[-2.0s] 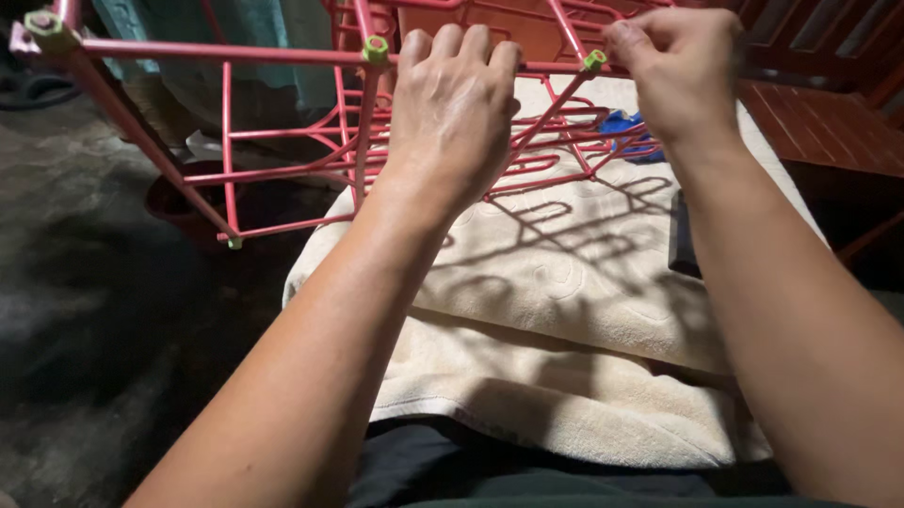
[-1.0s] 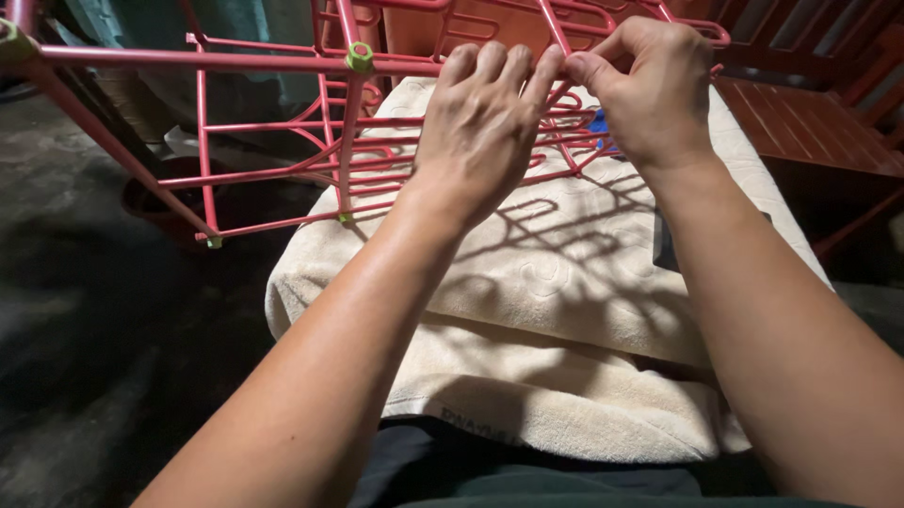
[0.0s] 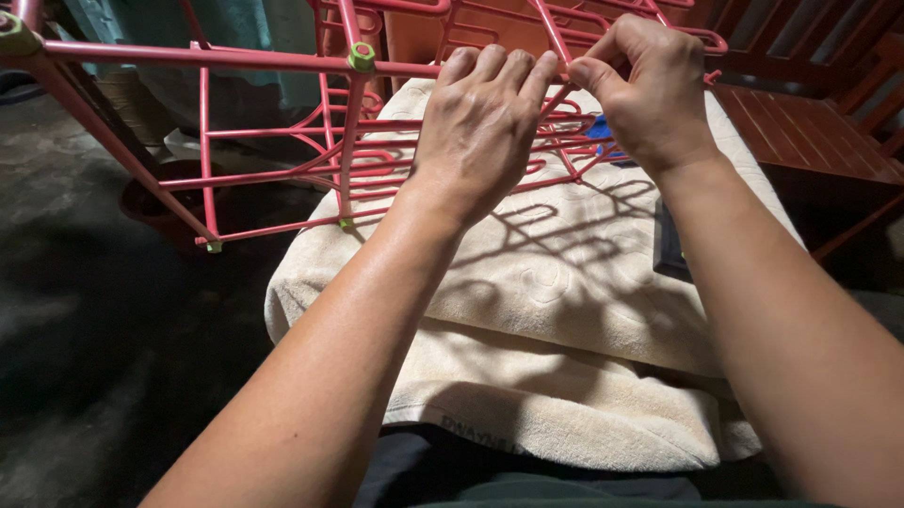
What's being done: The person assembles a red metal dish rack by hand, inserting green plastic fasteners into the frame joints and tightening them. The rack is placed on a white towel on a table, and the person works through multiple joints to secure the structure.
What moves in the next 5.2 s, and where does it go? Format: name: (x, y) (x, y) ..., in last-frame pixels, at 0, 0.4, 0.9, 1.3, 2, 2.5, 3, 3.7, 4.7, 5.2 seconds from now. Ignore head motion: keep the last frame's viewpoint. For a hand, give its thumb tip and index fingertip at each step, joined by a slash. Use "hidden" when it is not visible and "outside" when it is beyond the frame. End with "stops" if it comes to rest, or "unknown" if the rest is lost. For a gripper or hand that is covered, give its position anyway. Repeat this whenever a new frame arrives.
red wire dish rack: (374, 106) (374, 107) (373, 104) (377, 100) (374, 106) (380, 106) (371, 90) (371, 82) (386, 32) (392, 36)
left hand: (526, 103)/(547, 49) (521, 103)/(542, 50) (524, 104)/(543, 51) (528, 101)/(543, 52) (527, 106)/(538, 67) (536, 114)/(544, 74) (506, 60)/(505, 57) (494, 54)/(509, 45) (505, 71)/(525, 56) (504, 76)/(527, 59)
right hand: (580, 68)/(594, 72) (578, 71)/(580, 61) (573, 61)/(582, 63) (580, 70)/(594, 69) (577, 50)/(608, 87) (575, 83)/(619, 93) (563, 44)/(577, 54) (562, 45)/(578, 40) (572, 58)/(593, 52) (575, 66)/(601, 62)

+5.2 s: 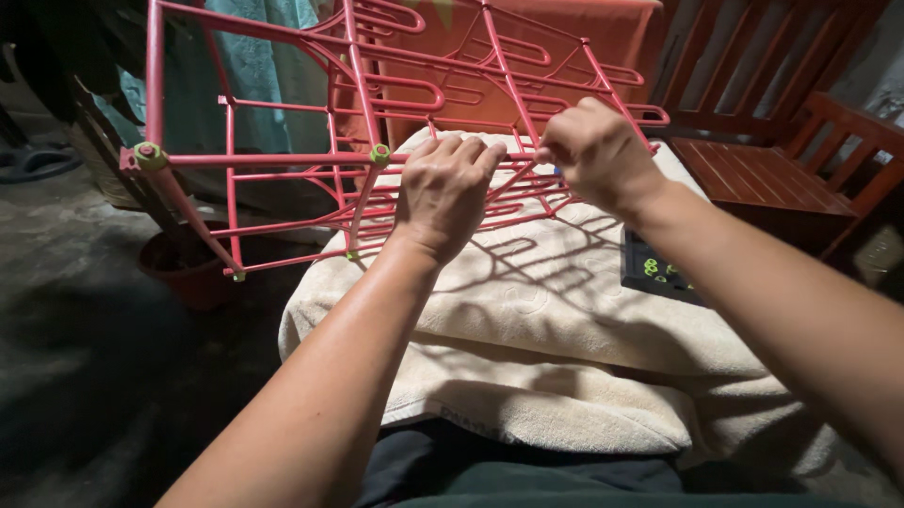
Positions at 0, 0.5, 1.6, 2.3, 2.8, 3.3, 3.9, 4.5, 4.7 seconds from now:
right hand: (536, 153)/(556, 149) (540, 152)/(551, 150) (538, 156)/(554, 158) (538, 149)/(549, 146) (542, 157)/(552, 146) (543, 161)/(552, 158) (531, 158)/(546, 151) (626, 169)/(623, 160) (656, 238)/(661, 227)

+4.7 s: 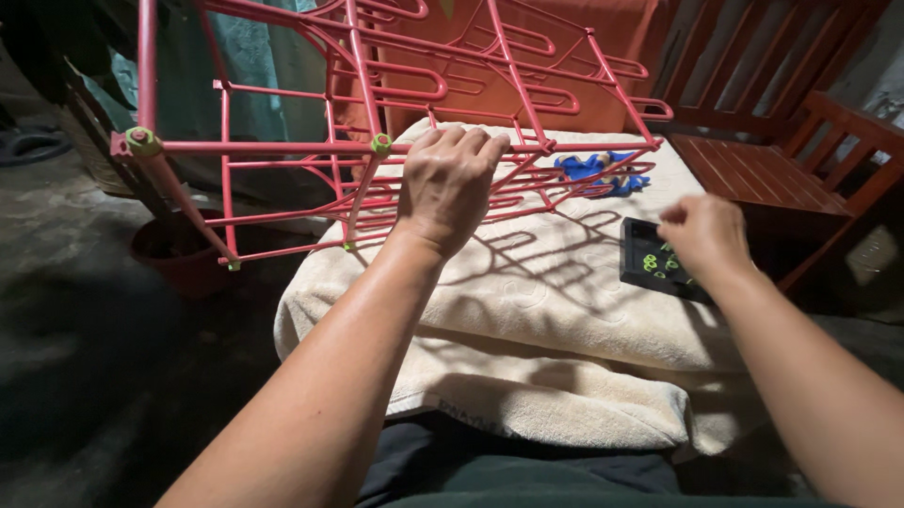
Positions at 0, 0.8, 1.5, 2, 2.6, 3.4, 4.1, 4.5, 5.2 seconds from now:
red wire dish rack: (393, 127) (396, 125) (391, 116) (390, 116) (454, 145) (493, 138) (498, 130) (494, 125) (496, 119)
left hand: (484, 157)/(500, 144) (485, 144)/(502, 131) (311, 103)/(325, 66) (318, 123)/(288, 123) (386, 55)/(365, 55) (368, 133)/(273, 76) (367, 218)/(376, 214) (408, 210)/(388, 203) (477, 134)/(477, 133)
right hand: (661, 229)/(666, 218) (645, 161)/(647, 143) (544, 141)/(539, 109) (518, 133)/(533, 132) (584, 77)/(586, 72) (613, 83)/(623, 83) (626, 107)/(626, 89) (623, 122)/(627, 114) (626, 114)/(645, 90)

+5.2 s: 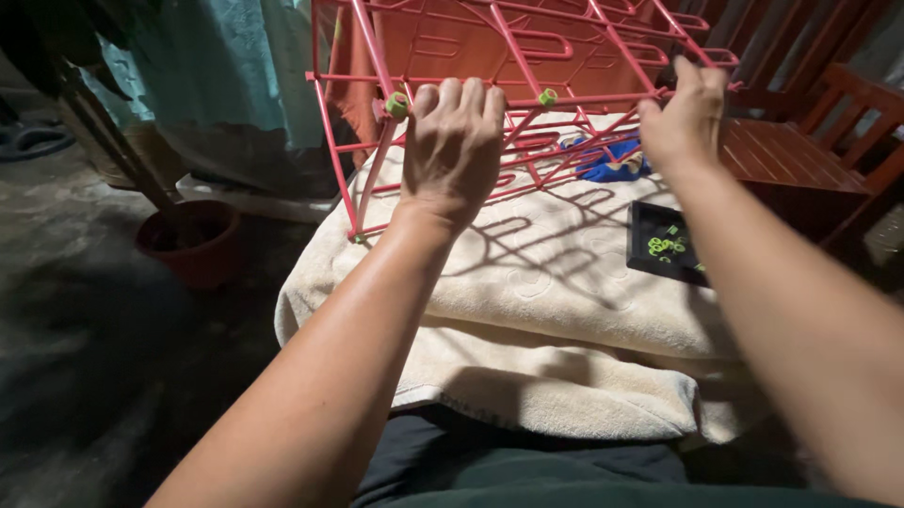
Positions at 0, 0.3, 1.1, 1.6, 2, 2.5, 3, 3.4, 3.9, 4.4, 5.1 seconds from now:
right hand: (644, 97)/(665, 71) (543, 83)/(555, 86) (530, 91)/(555, 101) (533, 89)/(553, 100) (534, 90)/(553, 99) (534, 93)/(555, 100) (534, 93)/(557, 100) (535, 94)/(553, 94) (531, 81)/(553, 97) (534, 89)/(555, 88) (546, 97)/(551, 92)

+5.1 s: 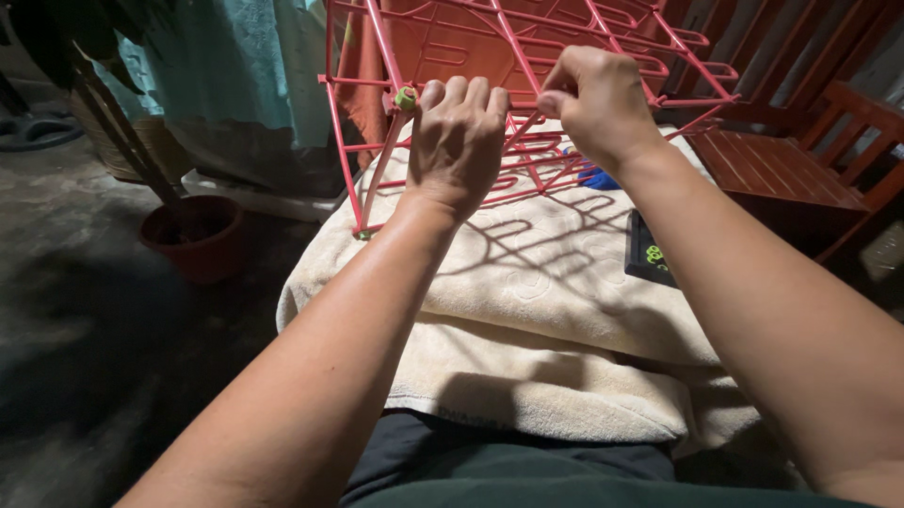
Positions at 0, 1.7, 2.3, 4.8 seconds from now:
red wire dish rack: (508, 96) (506, 131) (504, 144) (512, 137)
left hand: (492, 115)/(492, 113) (460, 70)/(466, 81) (522, 428)/(508, 421) unknown
right hand: (547, 99)/(551, 94) (512, 98)/(517, 81) (496, 207)/(503, 177) (514, 234)/(519, 229)

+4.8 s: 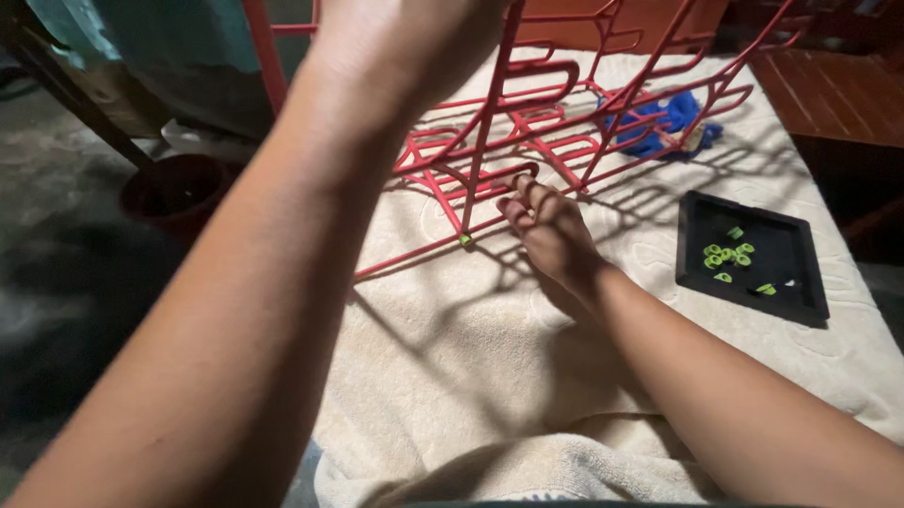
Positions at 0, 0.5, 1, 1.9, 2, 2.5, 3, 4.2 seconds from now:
red wire dish rack: (508, 92) (523, 97) (510, 106) (502, 76) (502, 74) (501, 76) (508, 68) (507, 70)
right hand: (512, 220)/(518, 218) (519, 223)/(523, 224) outside (580, 29)/outside (567, 26)/(580, 4) (557, 22)/(593, 24) (568, 54)/(584, 8) (579, 54)/(587, 26)

